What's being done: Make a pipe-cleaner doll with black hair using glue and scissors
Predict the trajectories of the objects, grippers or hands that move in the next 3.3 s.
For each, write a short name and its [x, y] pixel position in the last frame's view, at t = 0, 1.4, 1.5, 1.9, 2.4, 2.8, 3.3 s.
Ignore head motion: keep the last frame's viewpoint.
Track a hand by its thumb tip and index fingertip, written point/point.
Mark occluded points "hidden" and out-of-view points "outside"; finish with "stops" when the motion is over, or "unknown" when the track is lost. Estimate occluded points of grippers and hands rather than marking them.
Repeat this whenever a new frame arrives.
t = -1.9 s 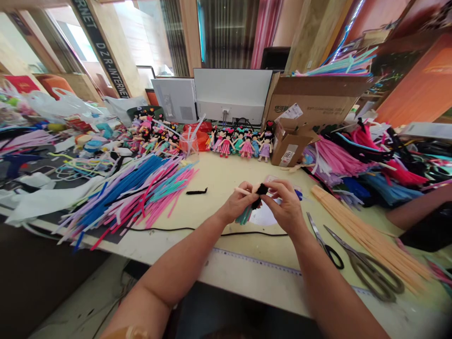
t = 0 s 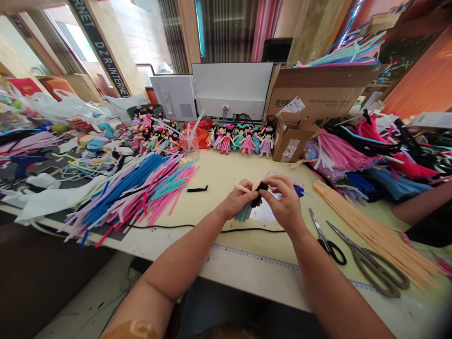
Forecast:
left hand: [260, 192]/[254, 192] [253, 187]/[250, 186] [254, 187]/[250, 185] [261, 193]/[256, 187] [260, 195]/[255, 187] [260, 198]/[262, 188] [261, 197]/[264, 192]
right hand: [261, 190]/[262, 184] [259, 187]/[256, 192] [257, 188]/[256, 194] [256, 188]/[259, 196] [255, 189]/[258, 195] stops

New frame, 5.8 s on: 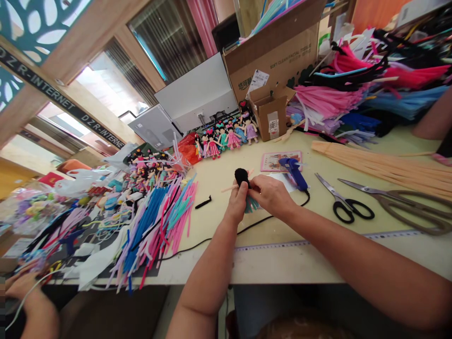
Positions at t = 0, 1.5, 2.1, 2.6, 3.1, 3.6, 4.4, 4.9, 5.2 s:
pipe-cleaner doll with black hair and teal-pink skirt: [246, 187] [249, 198] [245, 189] [250, 181] [251, 180] [247, 179] [240, 177] [235, 177] [236, 177]
large scissors with grey-brown handles: [395, 202] [395, 202] [395, 202] [395, 202] [395, 202] [395, 202] [378, 190] [257, 191] [265, 192]
right hand: [248, 189]/[251, 191] [256, 187]/[251, 182] [256, 174]/[257, 175] [250, 191]/[250, 176] [263, 182]/[249, 165] [276, 174]/[271, 174] [361, 196]/[355, 176] [261, 201]/[253, 186] [260, 202]/[256, 188]

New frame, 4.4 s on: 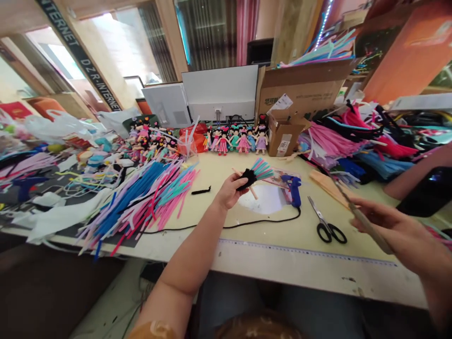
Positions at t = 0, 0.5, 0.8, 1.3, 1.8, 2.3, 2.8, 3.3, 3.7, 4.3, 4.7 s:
large scissors with grey-brown handles: [362, 218] [270, 190] [273, 195] [268, 198] [269, 200] stops
right hand: [348, 219]/[344, 204] [270, 200]/[260, 187] [264, 202]/[261, 191] [261, 199]/[259, 197] [259, 201]/[259, 197] stops

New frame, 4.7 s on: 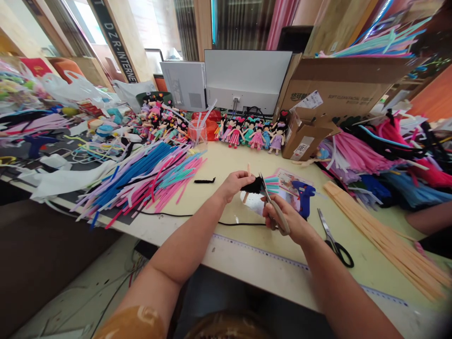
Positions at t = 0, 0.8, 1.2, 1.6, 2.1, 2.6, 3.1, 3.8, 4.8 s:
right hand: [264, 203]/[263, 202] [264, 201]/[264, 200] [267, 204]/[264, 202] [264, 211]/[263, 205] [265, 215]/[266, 209] [264, 210]/[266, 208] [263, 207]/[266, 208] [265, 206]/[265, 206] [272, 199]/[269, 202]

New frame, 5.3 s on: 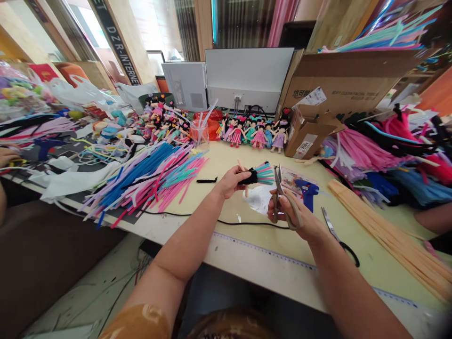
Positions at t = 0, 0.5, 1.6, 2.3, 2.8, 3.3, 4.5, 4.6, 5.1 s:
large scissors with grey-brown handles: [282, 197] [278, 201] [274, 202] [273, 200] [273, 201] [272, 200] [276, 202] stops
left hand: [253, 173]/[247, 172] [252, 174]/[246, 168] [253, 172]/[249, 169] [258, 175]/[252, 172] [259, 177]/[252, 172] [256, 174]/[250, 170] [259, 180]/[253, 174] [260, 182]/[255, 175] [259, 183]/[256, 177]
right hand: [278, 196]/[272, 195] [277, 193]/[270, 197] [266, 204]/[265, 201] [265, 202]/[265, 200] [264, 202]/[265, 201] [264, 202]/[264, 200] [267, 202]/[266, 201] stops

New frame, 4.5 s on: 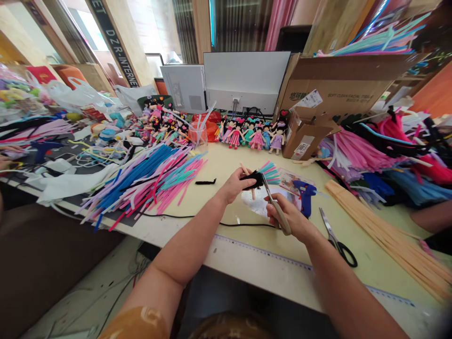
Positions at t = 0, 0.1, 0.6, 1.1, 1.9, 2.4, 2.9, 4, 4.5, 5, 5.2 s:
pipe-cleaner doll with black hair and teal-pink skirt: [258, 179] [259, 180] [259, 182] [259, 182] [246, 171] [243, 171] hidden [252, 185] [251, 184] [249, 181] [248, 178]
large scissors with grey-brown handles: [274, 203] [274, 205] [276, 206] [277, 205] [272, 209] [273, 220] [290, 219] [330, 252] stops
left hand: [258, 182]/[252, 175] [258, 183]/[253, 177] [258, 185]/[254, 178] [258, 185]/[254, 179] [243, 175]/[242, 166] [241, 170]/[237, 161] unknown
right hand: [265, 203]/[265, 202] [265, 204]/[265, 202] [265, 204]/[267, 202] [266, 203]/[267, 203] [274, 200]/[262, 205] [270, 206]/[262, 211] [284, 220]/[285, 214] [254, 186]/[255, 183] [262, 187]/[261, 188] [251, 191]/[249, 190] [249, 190]/[247, 192]

